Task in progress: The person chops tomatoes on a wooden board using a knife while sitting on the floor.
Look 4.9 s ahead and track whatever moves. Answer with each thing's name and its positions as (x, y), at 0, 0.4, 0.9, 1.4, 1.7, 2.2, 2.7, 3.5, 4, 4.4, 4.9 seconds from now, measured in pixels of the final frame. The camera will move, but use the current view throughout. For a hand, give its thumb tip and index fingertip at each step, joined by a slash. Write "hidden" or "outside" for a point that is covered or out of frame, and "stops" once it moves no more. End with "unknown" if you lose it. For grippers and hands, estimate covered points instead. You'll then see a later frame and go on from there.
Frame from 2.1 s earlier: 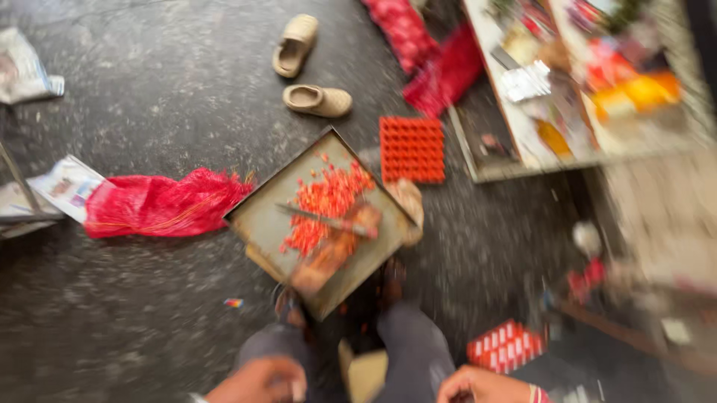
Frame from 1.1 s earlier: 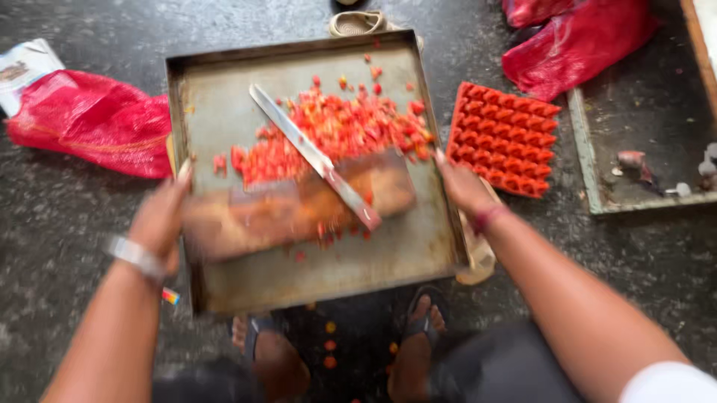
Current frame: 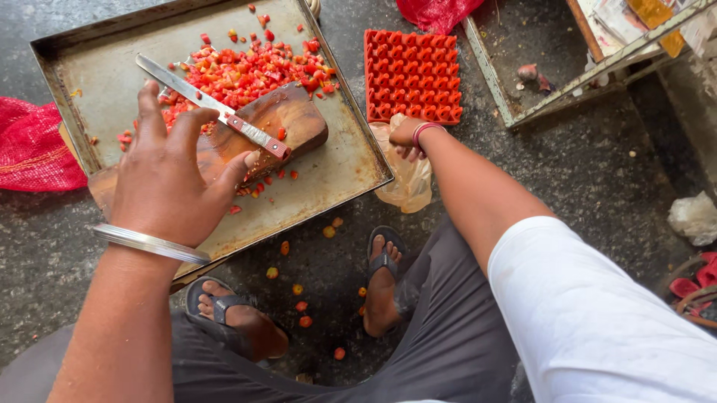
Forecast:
square metal tray: (213, 129) (213, 129) (213, 129) (213, 129) (213, 129) (213, 129) (213, 129) (184, 144) (216, 116) (215, 113) (219, 107)
wooden cutting board: (224, 146) (224, 146) (224, 146) (224, 146) (224, 146) (224, 146) (224, 146) (207, 153) (223, 137) (219, 136) (222, 131)
thin beige plastic bag: (403, 174) (400, 154) (379, 156) (384, 217) (385, 201) (382, 164) (377, 176) stops
large red tomato: hidden hidden hidden hidden hidden hidden hidden (401, 152) (315, 154) stops
small red-yellow tomato: hidden hidden hidden hidden hidden hidden hidden hidden (328, 167) (325, 130) (325, 130)
left hand: (251, 162)/(212, 111) (252, 165)/(221, 127) (254, 178)/(227, 137) (264, 183)/(235, 141) (272, 188)/(243, 142) (283, 186)/(256, 140) (171, 153)/(126, 123) (192, 197)/(148, 168) (149, 178)/(80, 185) (137, 171)/(131, 205) (137, 167)/(137, 198)
right hand: (398, 148)/(401, 157) (380, 160)/(385, 167) (363, 95)/(355, 97) (393, 187)/(396, 200) (388, 200)/(393, 206) (359, 184)/(363, 187) (352, 207)/(357, 209) (386, 155)/(395, 157) (316, 162)/(314, 137) (326, 63)/(350, 73) (319, 47)/(329, 54)

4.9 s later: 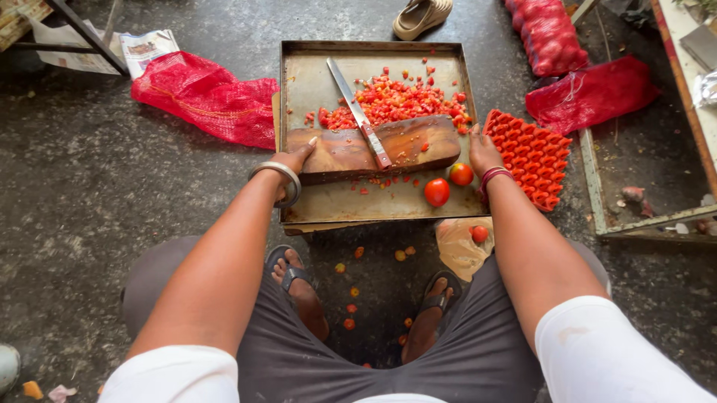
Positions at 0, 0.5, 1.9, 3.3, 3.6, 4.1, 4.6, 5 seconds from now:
square metal tray: (381, 132) (393, 127) (394, 128) (395, 130) (392, 129) (391, 129) stops
wooden cutting board: (373, 148) (386, 143) (391, 135) stops
left hand: (314, 141)/(292, 163) (322, 133)/(312, 142) (326, 124)/(308, 138) (329, 126)/(309, 139) (328, 126)/(308, 140) (326, 126)/(306, 141) (327, 126)/(307, 143) (321, 130)/(289, 136)
right hand: (473, 125)/(474, 135) (471, 124)/(485, 134) (468, 124)/(487, 140) (468, 128)/(493, 137) (469, 128)/(494, 136) (467, 129)/(492, 137) (465, 131)/(492, 135) (476, 116)/(484, 136)

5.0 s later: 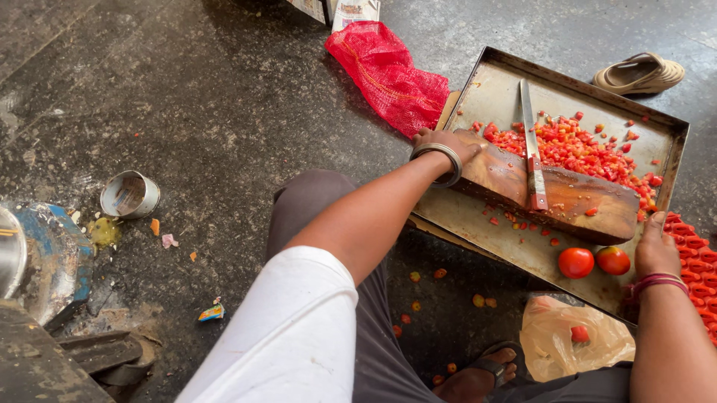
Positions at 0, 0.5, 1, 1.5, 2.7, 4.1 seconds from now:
square metal tray: (551, 181) (545, 175) (536, 183) (494, 187) stops
wooden cutting board: (547, 188) (543, 189) (536, 201) (513, 205) stops
long knife with red handle: (532, 147) (532, 147) (532, 147) (532, 147) (548, 148) (665, 173)
large red tomato: (576, 262) (576, 262) (576, 262) (576, 262) (576, 262) (539, 255)
left hand: (482, 149)/(445, 142) (477, 142)/(444, 134) (464, 152)/(446, 151) (487, 164)/(459, 128) (485, 212)/(480, 185) (541, 284)/(538, 275)
right hand: (658, 209)/(651, 234) (650, 205)/(645, 233) (663, 211)/(632, 229) (624, 187)/(623, 179) (560, 229)/(560, 207) (610, 229)/(614, 223)

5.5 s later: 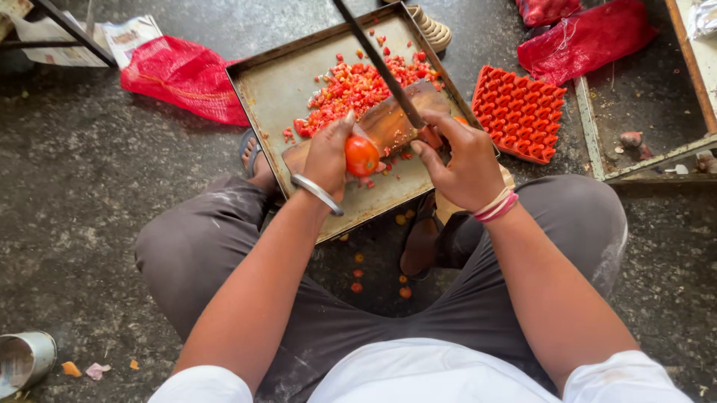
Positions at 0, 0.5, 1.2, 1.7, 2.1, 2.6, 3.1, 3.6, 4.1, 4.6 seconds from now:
long knife with red handle: (383, 69) (319, 102) (306, 149) (302, 104) (306, 145) (309, 196) (342, 284) (356, 269) (385, 229) (389, 212)
large red tomato: (360, 154) (353, 149) (356, 150) (371, 159) (326, 146) (370, 208) (365, 185) (383, 220) (356, 213) (351, 174)
left hand: (348, 116)/(362, 137) (318, 104)/(362, 133) (345, 133)/(350, 131) (352, 138)/(366, 153) (308, 116)/(333, 135) (392, 198)/(384, 187) (379, 177)/(378, 182) (395, 260)/(391, 221) (366, 247)/(375, 212) (374, 197)/(358, 165)
right hand: (416, 145)/(421, 115) (381, 173)/(400, 170) (372, 180)/(400, 192) (366, 166)/(386, 191) (377, 177)/(414, 190) (385, 202)/(423, 187) (397, 239)/(436, 201) (396, 195)/(433, 195) (437, 168)/(472, 174) (434, 168)/(457, 184)

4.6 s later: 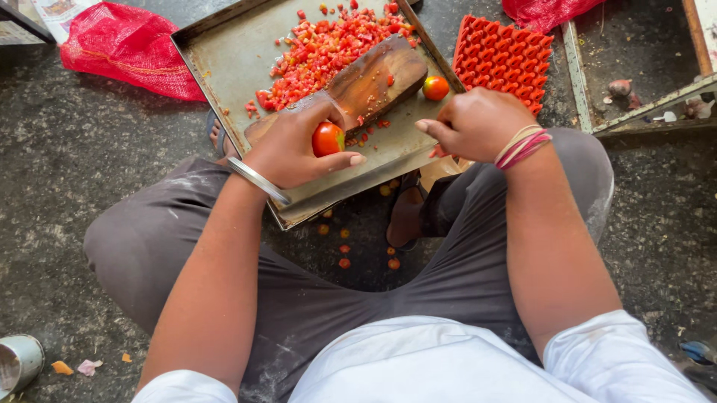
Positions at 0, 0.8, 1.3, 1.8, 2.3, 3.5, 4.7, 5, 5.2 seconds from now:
long knife with red handle: (375, 179) (358, 160) (333, 111) (308, 60) (294, 73) (310, 115) (321, 84) (319, 88) (322, 97)
large red tomato: (328, 140) (271, 89) (324, 120) (330, 123) (326, 124) (328, 122) (330, 125) stops
left hand: (357, 164)/(338, 130) (287, 109)/(269, 70) (335, 132)/(320, 106) (322, 127)/(320, 119) (315, 125)/(319, 123) (309, 125)/(316, 125) (333, 136)/(319, 113) (331, 131)/(321, 114) (328, 129)/(322, 115)
right hand: (420, 127)/(446, 144) (424, 113)/(443, 139) (412, 92)/(423, 95) (346, 133)/(364, 138) (342, 137)/(358, 148) (343, 152)/(363, 156) (353, 134)/(365, 135) (346, 140)/(358, 141) (355, 149)/(367, 155)

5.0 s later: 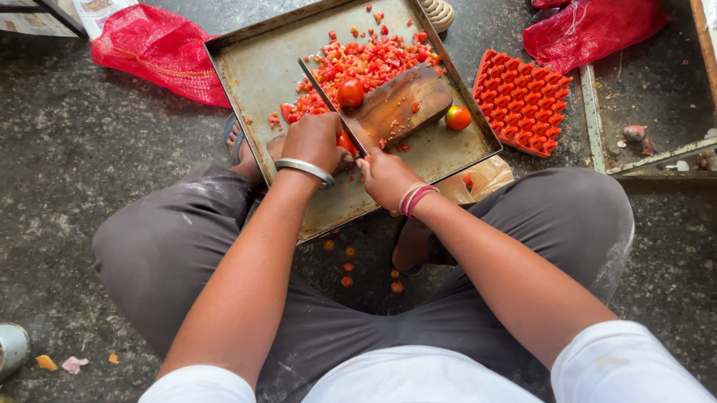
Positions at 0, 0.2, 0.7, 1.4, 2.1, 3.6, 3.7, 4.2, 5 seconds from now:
long knife with red handle: (335, 110) (337, 119) (335, 111) (325, 115) (326, 112) (327, 125) (323, 120) (318, 116) (337, 142)
left hand: (343, 151)/(334, 134) (340, 149)/(335, 135) (334, 148)/(335, 141) (335, 149)/(334, 146) (332, 140)/(334, 140) (327, 153)/(329, 146) (326, 152)/(328, 147) (322, 139)/(322, 136) (323, 146)/(320, 137)
right hand: (356, 160)/(367, 162) (364, 170)/(375, 176) (357, 161)/(369, 172) (356, 165)/(363, 158) (358, 162)/(371, 165) (355, 170)/(368, 177) (355, 168)/(369, 175) (351, 168)/(365, 165) (367, 183)/(384, 193)

